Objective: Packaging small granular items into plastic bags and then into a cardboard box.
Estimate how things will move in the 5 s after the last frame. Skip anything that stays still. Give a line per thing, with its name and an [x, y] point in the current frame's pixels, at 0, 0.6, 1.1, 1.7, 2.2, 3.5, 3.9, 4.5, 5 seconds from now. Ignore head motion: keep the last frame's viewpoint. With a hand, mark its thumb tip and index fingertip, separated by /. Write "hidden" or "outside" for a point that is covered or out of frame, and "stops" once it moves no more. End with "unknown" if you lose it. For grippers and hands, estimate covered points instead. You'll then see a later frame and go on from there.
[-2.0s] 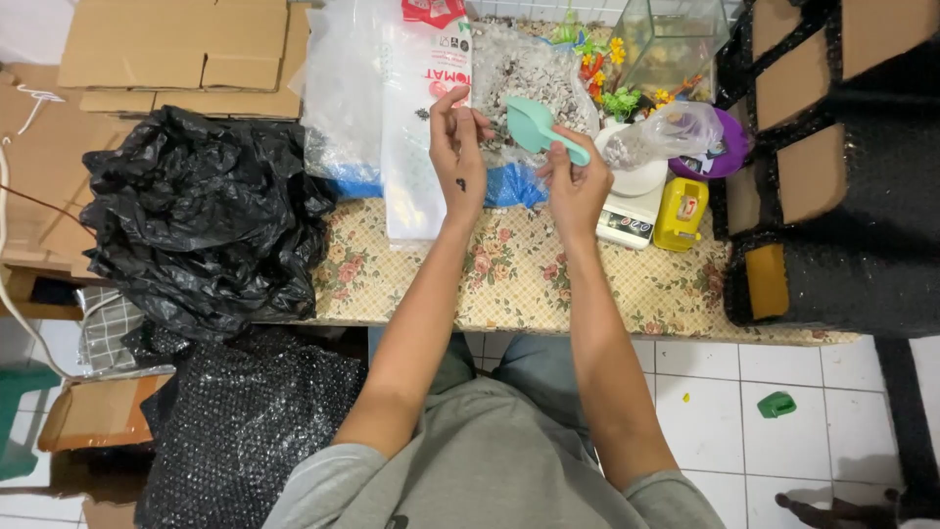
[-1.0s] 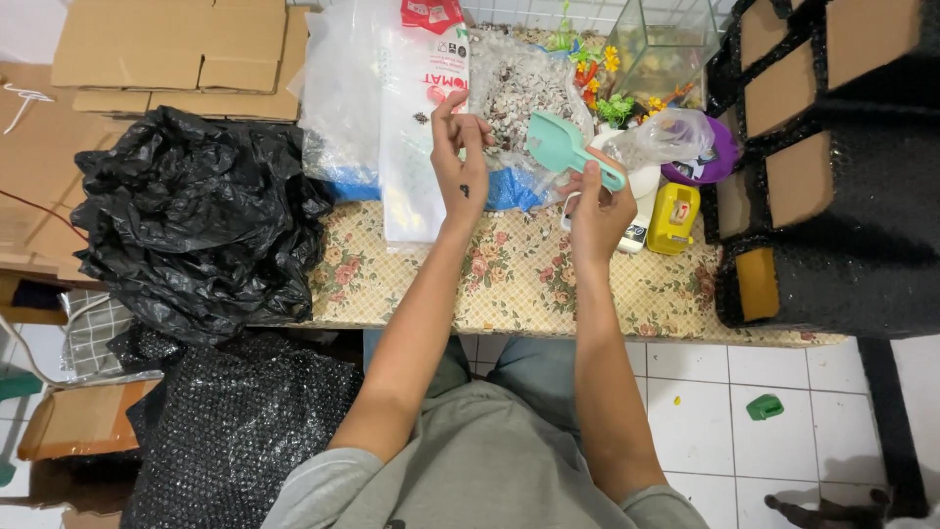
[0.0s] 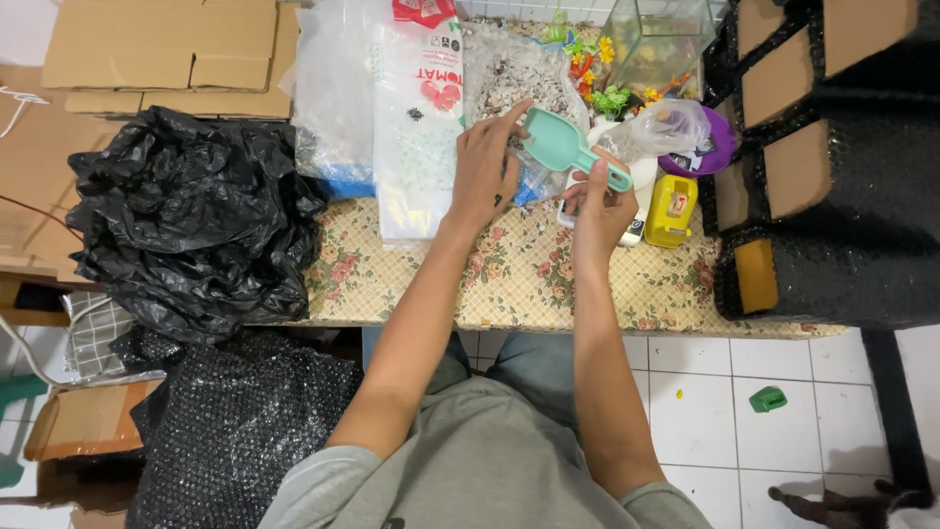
mint green plastic scoop: [566, 147] [641, 137] [745, 139] [735, 148] [584, 145] [556, 118] [540, 124] [557, 119] [538, 111]
left hand: [505, 158]/[528, 104] [502, 146]/[514, 99] [578, 141]/[597, 110] [510, 117]/[524, 97] [486, 120]/[483, 85] [479, 144]/[452, 93] [480, 159]/[444, 92] [479, 156]/[437, 95] [478, 147]/[458, 94]
right hand: [604, 163]/[597, 151] [684, 166]/[671, 164] [767, 153]/[764, 140] [818, 169]/[781, 154] [618, 146]/[605, 141] [579, 125]/[574, 116] [568, 136]/[562, 125] [592, 133]/[586, 124] [564, 113]/[559, 110]

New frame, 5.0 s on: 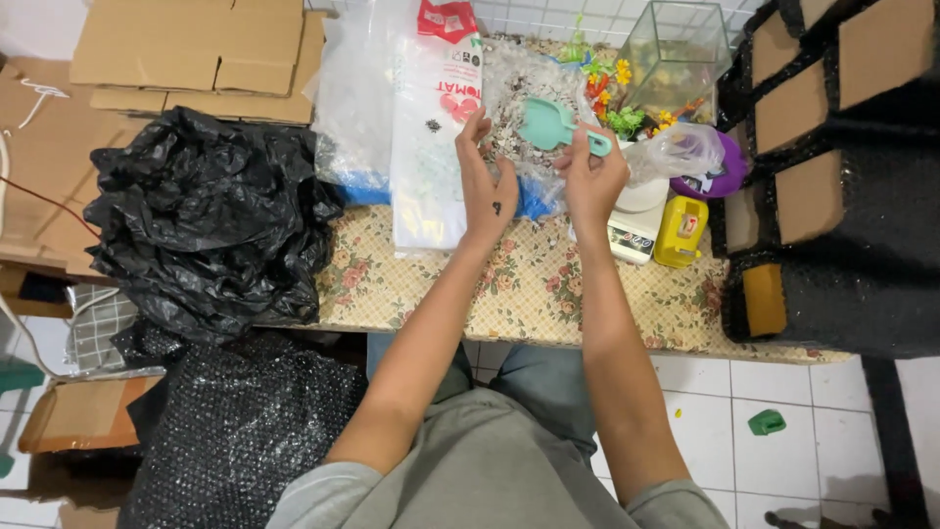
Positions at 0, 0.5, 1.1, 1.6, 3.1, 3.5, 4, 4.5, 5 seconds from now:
mint green plastic scoop: [557, 128] [575, 149] [591, 154] [636, 154] [617, 179] [782, 180] [776, 167] [715, 185] [541, 180]
left hand: [496, 160]/[480, 108] [506, 170]/[510, 109] [528, 181]/[551, 120] [522, 173]/[529, 115] [536, 180]/[562, 126] [539, 162]/[540, 101] [540, 159]/[540, 106] [547, 163]/[563, 131] [519, 160]/[544, 153]
right hand: [583, 131]/[577, 128] [614, 161]/[604, 157] [634, 170]/[621, 166] [685, 181]/[673, 177] [673, 192]/[649, 204] [854, 202]/[824, 200] [825, 191]/[811, 179] [786, 190]/[758, 183] [566, 190]/[577, 149]

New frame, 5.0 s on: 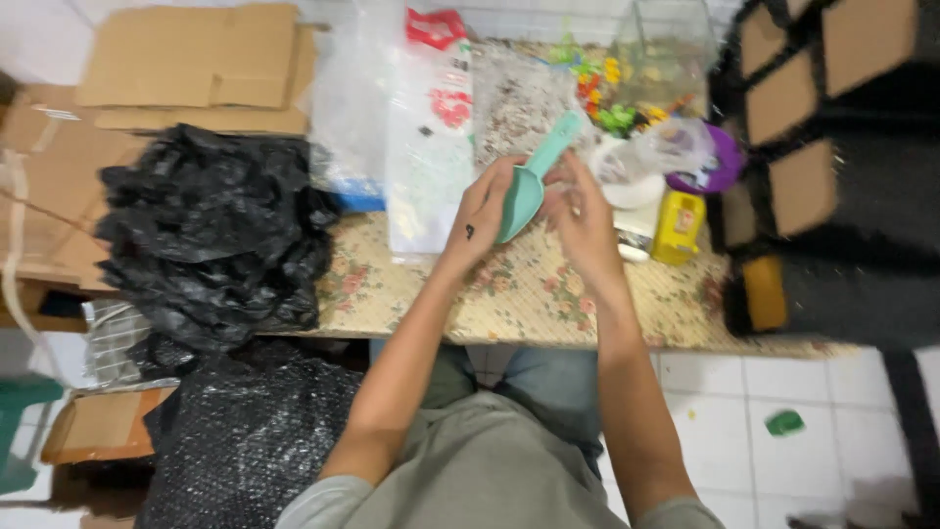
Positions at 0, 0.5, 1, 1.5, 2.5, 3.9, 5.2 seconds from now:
mint green plastic scoop: [530, 182] [450, 77] outside [457, 11] stops
small clear plastic bag of gravel: [656, 151] [656, 151] [656, 151] [656, 151] [586, 141] [514, 174] [541, 155]
left hand: [505, 164]/[532, 155] [418, 100]/[407, 60] [399, 101]/[373, 75] [418, 109]/[406, 81] [587, 172]/[581, 121] [482, 119]/[489, 93] [512, 147]/[521, 132]
right hand: [554, 191]/[564, 151] [442, 128]/[482, 72] [446, 35]/outside [472, 73]/[510, 16] [603, 103]/[606, 73] [527, 154]/[518, 160] [569, 129]/[537, 163]

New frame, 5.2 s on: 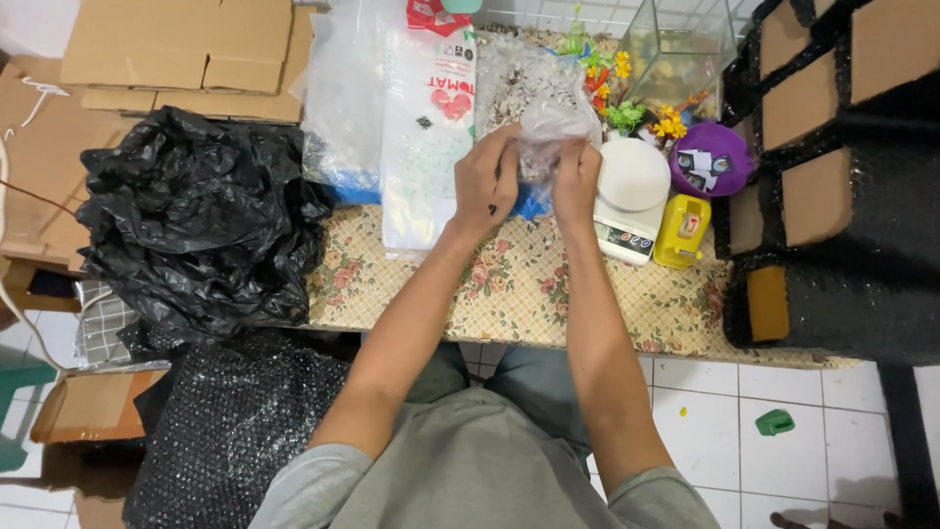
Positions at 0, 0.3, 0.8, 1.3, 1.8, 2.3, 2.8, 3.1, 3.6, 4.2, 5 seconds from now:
small clear plastic bag of gravel: [546, 151] [523, 146] [529, 179] [538, 155] [544, 164] [529, 162] [547, 182] [530, 178] [515, 185] [517, 204] [529, 185]
left hand: [516, 143]/[526, 127] [485, 133]/[500, 113] [521, 152]/[527, 141] [499, 130]/[512, 136] [523, 139]/[527, 153] [491, 139]/[509, 109] [529, 164]/[556, 130] [512, 127]/[520, 117] [501, 128]/[516, 151] [520, 134]/[517, 151] [526, 127]/[528, 121]
right hand: [576, 126]/[542, 161] [592, 110]/[579, 105] [538, 140]/[539, 134] [603, 111]/[610, 99] [585, 114]/[601, 104] [526, 138]/[569, 110] [602, 107]/[602, 115] [551, 121]/[558, 98] [534, 137]/[526, 131] [515, 154]/[525, 133] [537, 134]/[538, 137]

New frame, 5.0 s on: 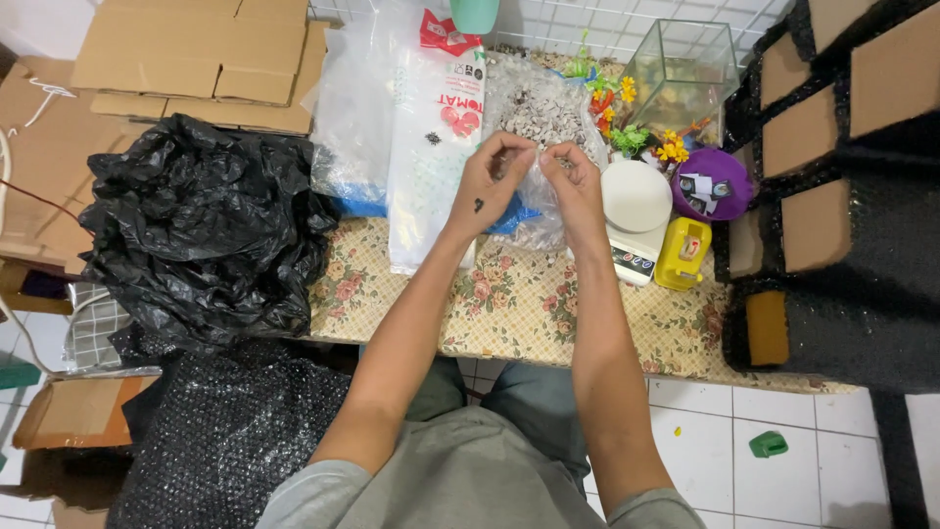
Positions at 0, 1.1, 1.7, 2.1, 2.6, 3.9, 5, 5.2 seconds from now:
small clear plastic bag of gravel: [535, 206] [528, 206] [531, 211] [530, 215] [523, 200] [532, 210] [555, 202] [553, 197]
left hand: [534, 150]/[537, 144] [525, 142]/[521, 139] [527, 151]/[532, 147] [527, 160]/[536, 158] [491, 124]/[508, 117] [539, 172]/[542, 154] [543, 165]/[554, 156] [536, 159]/[544, 151]
right hand: [544, 156]/[545, 159] [531, 156]/[533, 145] [529, 157]/[535, 156] [530, 157]/[533, 160] [540, 153]/[527, 159] [534, 155]/[544, 151] [608, 139]/[604, 134] [597, 136]/[602, 121]

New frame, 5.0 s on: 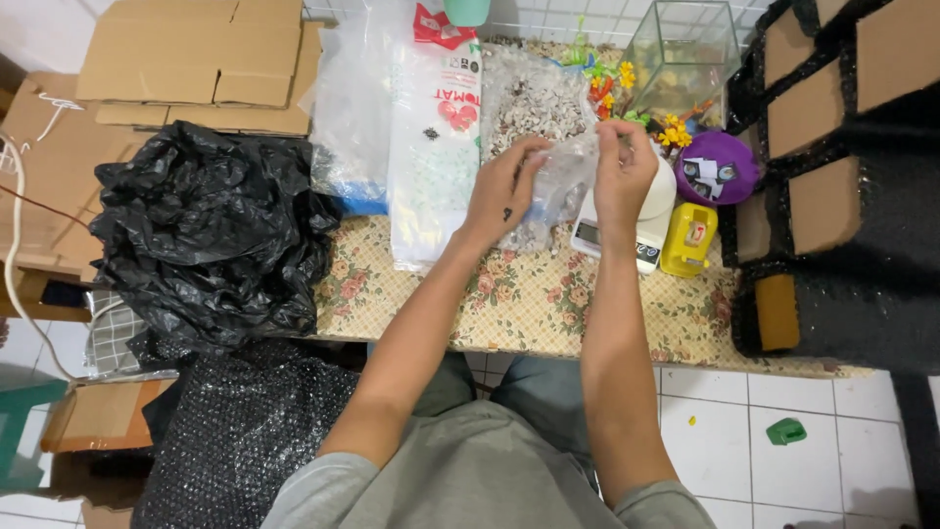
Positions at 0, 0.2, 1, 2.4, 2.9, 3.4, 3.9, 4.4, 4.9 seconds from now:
small clear plastic bag of gravel: [555, 191] [553, 187] [527, 189] [519, 194] [519, 192] [520, 180] [534, 178] [529, 183] [536, 143]
left hand: [542, 154]/[552, 144] [534, 149]/[542, 140] [495, 147]/[502, 150] [529, 133]/[539, 113] [513, 139]/[545, 134] [508, 75]/[527, 69] [525, 107]/[529, 111] [514, 117]/[515, 98] [515, 74]/[522, 72]
right hand: [606, 125]/[602, 120] [595, 122]/[600, 106] [611, 121]/[617, 107] [546, 141]/[547, 132] [535, 147]/[550, 125] [552, 146]/[545, 137] [584, 122]/[585, 117] [531, 199]/[539, 152] [552, 152]/[536, 159]

